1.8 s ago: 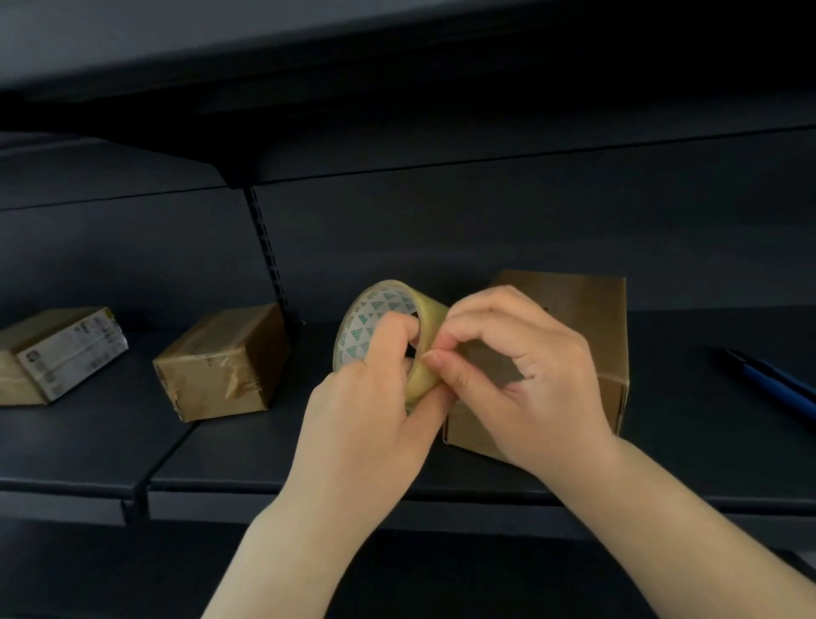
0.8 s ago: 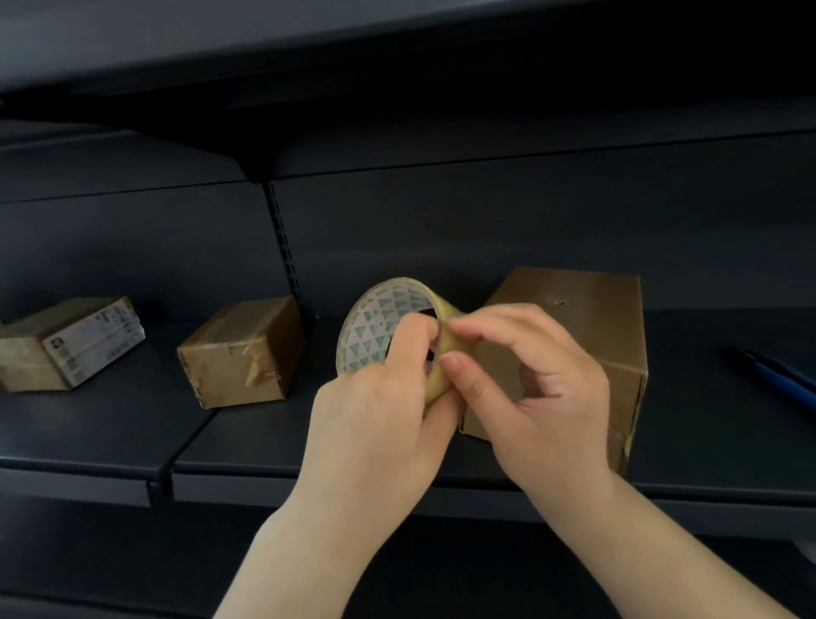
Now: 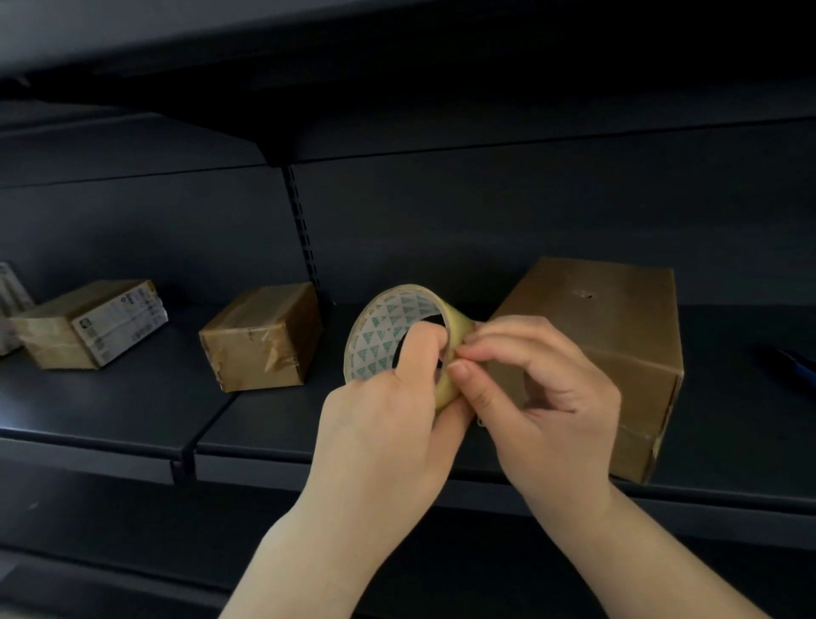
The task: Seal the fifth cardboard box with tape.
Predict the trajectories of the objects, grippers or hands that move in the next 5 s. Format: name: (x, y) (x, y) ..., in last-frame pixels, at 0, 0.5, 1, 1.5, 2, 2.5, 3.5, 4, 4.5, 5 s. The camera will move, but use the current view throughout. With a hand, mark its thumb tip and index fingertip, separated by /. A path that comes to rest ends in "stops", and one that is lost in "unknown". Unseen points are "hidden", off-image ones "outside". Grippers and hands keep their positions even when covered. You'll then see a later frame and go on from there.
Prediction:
roll of clear yellowish packing tape: (408, 341) (417, 335) (407, 329) (406, 333) (398, 342) (400, 342) (410, 337) (448, 344) (499, 372) (475, 389)
large brown cardboard box with shipping label: (595, 355) (595, 355) (595, 355) (595, 355) (595, 355) (595, 355) (595, 355) (595, 355) (595, 355) (573, 374)
left hand: (485, 389)/(462, 350) (493, 382)/(473, 346) (468, 374)/(454, 343) (478, 379)/(454, 352) (473, 387)/(446, 354) (468, 392)/(443, 352) (494, 373)/(464, 336) (508, 357)/(494, 344) (493, 376)/(512, 374) (484, 408)/(494, 378)
right hand: (453, 358)/(457, 340) (464, 352)/(470, 326) (450, 366)/(449, 352) (451, 361)/(462, 352) (460, 344)/(454, 335) (460, 339)/(469, 353) (457, 325)/(466, 338) (445, 306)/(481, 325) (512, 269)/(554, 276) (551, 275)/(590, 251)

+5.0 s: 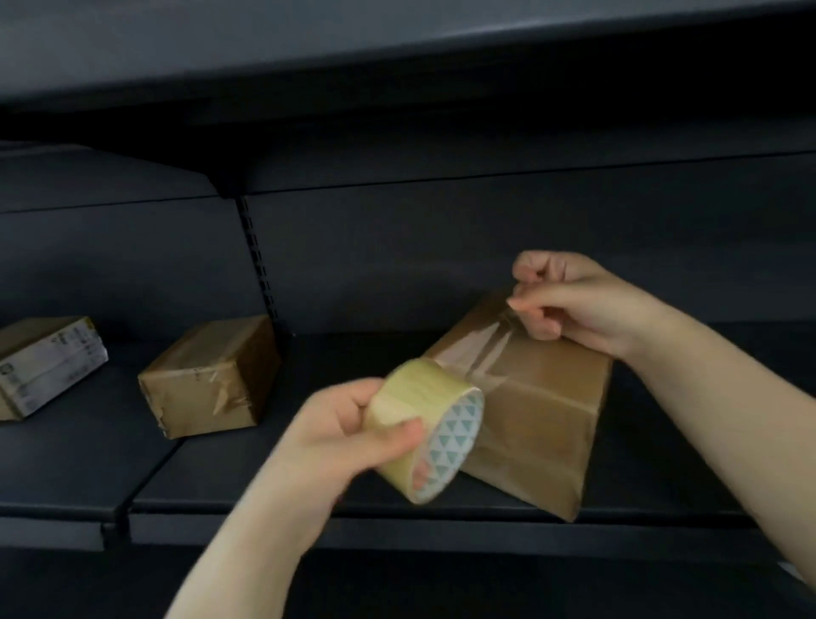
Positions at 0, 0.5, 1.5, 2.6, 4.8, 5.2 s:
roll of clear yellowish packing tape: (425, 429) (273, 357) (291, 362) (332, 398) (410, 352) (484, 332)
large brown cardboard box with shipping label: (525, 402) (500, 398) (500, 398) (500, 398) (574, 336) (599, 337)
left hand: (432, 451)/(445, 415) (245, 311)/(257, 334) (367, 327)/(348, 337) (385, 354)/(387, 359) (453, 288)/(441, 292) (521, 264)/(519, 279)
right hand: (499, 306)/(534, 283) (459, 269)/(479, 249) (599, 290)/(625, 272) (625, 274)/(629, 268) (662, 281)/(573, 219) (701, 243)/(713, 113)

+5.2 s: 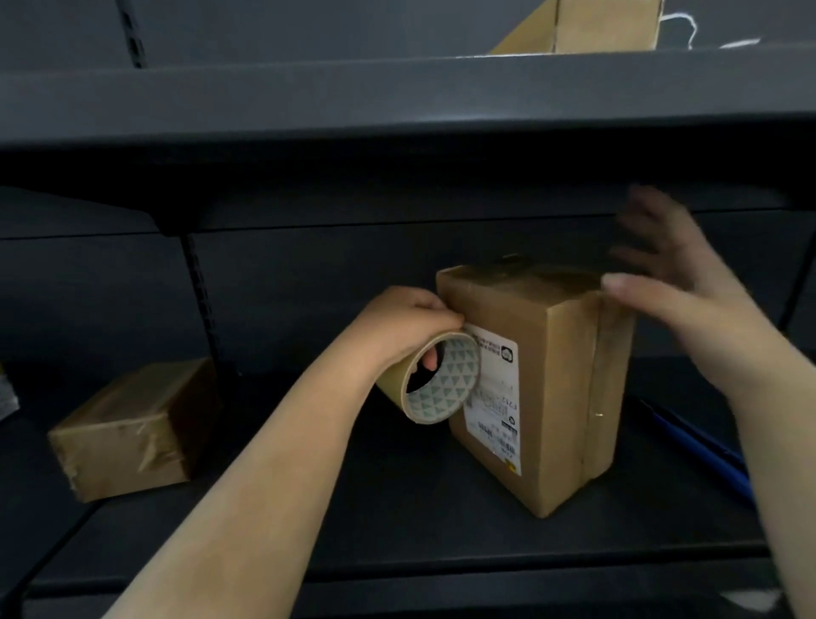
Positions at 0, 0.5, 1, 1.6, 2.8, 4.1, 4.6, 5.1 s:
roll of clear yellowish packing tape: (430, 376) (420, 373) (361, 438) (356, 472) (376, 430) (292, 417) (284, 425) (453, 391)
large brown cardboard box with shipping label: (535, 380) (519, 380) (494, 379) (528, 358) (523, 422) (482, 422) (525, 404) (565, 387)
left hand: (463, 311)/(462, 325) (399, 353)/(417, 358) (362, 417)/(366, 434) (375, 400)/(368, 435) (424, 383)/(422, 399) (257, 382)/(294, 379) (320, 360)/(291, 390) (483, 326)/(483, 338)
right hand: (607, 304)/(615, 188) (513, 283)/(506, 269) (456, 281)/(479, 263) (535, 236)/(547, 275) (534, 349)/(566, 312) (437, 428)/(360, 325) unknown

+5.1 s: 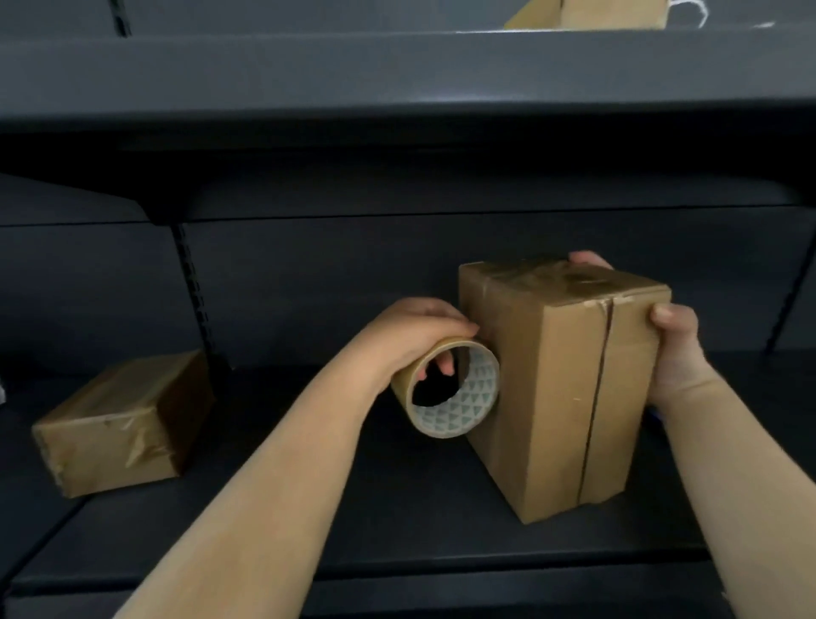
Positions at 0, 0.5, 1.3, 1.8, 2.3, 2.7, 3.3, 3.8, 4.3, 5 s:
roll of clear yellowish packing tape: (446, 387) (454, 390) (384, 418) (282, 418) (282, 400) (276, 421) (303, 497) (366, 465) (412, 460) (418, 492)
large brown cardboard box with shipping label: (561, 383) (556, 381) (550, 367) (469, 350) (456, 374) (457, 403) (435, 424) (414, 390) (405, 375) (409, 378)
left hand: (478, 320)/(478, 332) (483, 321)/(485, 335) (379, 368)/(371, 400) (325, 345)/(334, 354) (331, 325)/(346, 354) (327, 361)/(338, 366) (337, 439)/(346, 426) (374, 438)/(372, 408) (429, 415)/(394, 371) (442, 425)/(430, 348)
right hand: (667, 314)/(571, 258) (486, 332)/(488, 254) (525, 319)/(519, 243) (483, 270)/(494, 279) (510, 309)/(518, 319) (524, 346)/(525, 362) (338, 427)/(347, 346) (411, 379)/(375, 352) (422, 363)/(393, 344) (430, 360)/(409, 335)

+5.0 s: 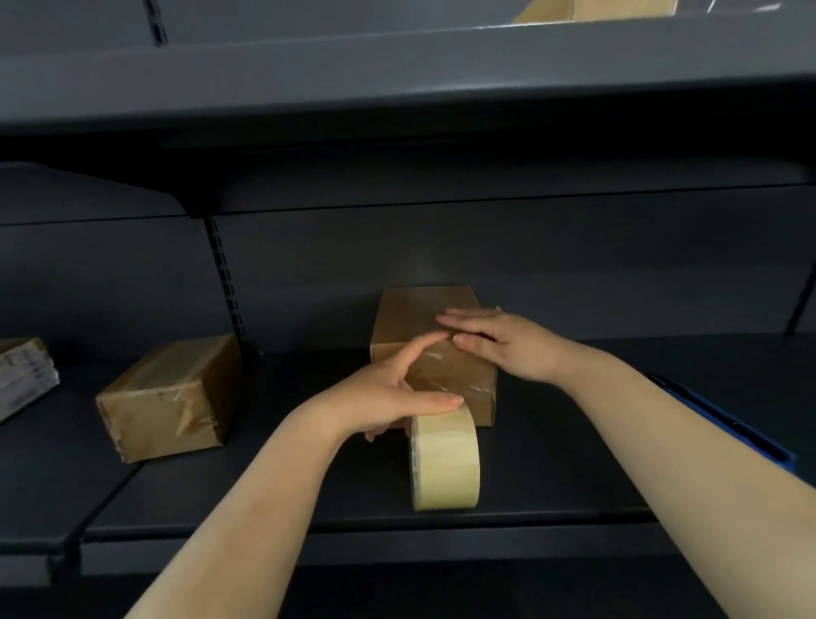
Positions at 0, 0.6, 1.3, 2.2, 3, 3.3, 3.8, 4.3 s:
roll of clear yellowish packing tape: (444, 457) (448, 452) (450, 455) (446, 453) (304, 449) (328, 447) (339, 429) (329, 420)
large brown cardboard box with shipping label: (433, 354) (433, 352) (433, 352) (433, 352) (434, 361) (444, 371) (464, 390) (476, 392)
blue and black utility knife: (729, 424) (704, 413) (530, 352) (670, 437) stops
left hand: (465, 395)/(452, 326) (460, 395)/(452, 331) (465, 399)/(453, 330) (446, 384)/(439, 320) (322, 374)/(308, 296) (362, 383)/(372, 365) (381, 374)/(390, 361) (413, 352)/(439, 370)
right hand: (452, 338)/(431, 316) (668, 402)/(692, 401) (485, 349)/(447, 323) (531, 339)/(515, 325) (419, 372)/(423, 325) (427, 388)/(429, 329) (455, 426)/(432, 335) (531, 336)/(511, 334)

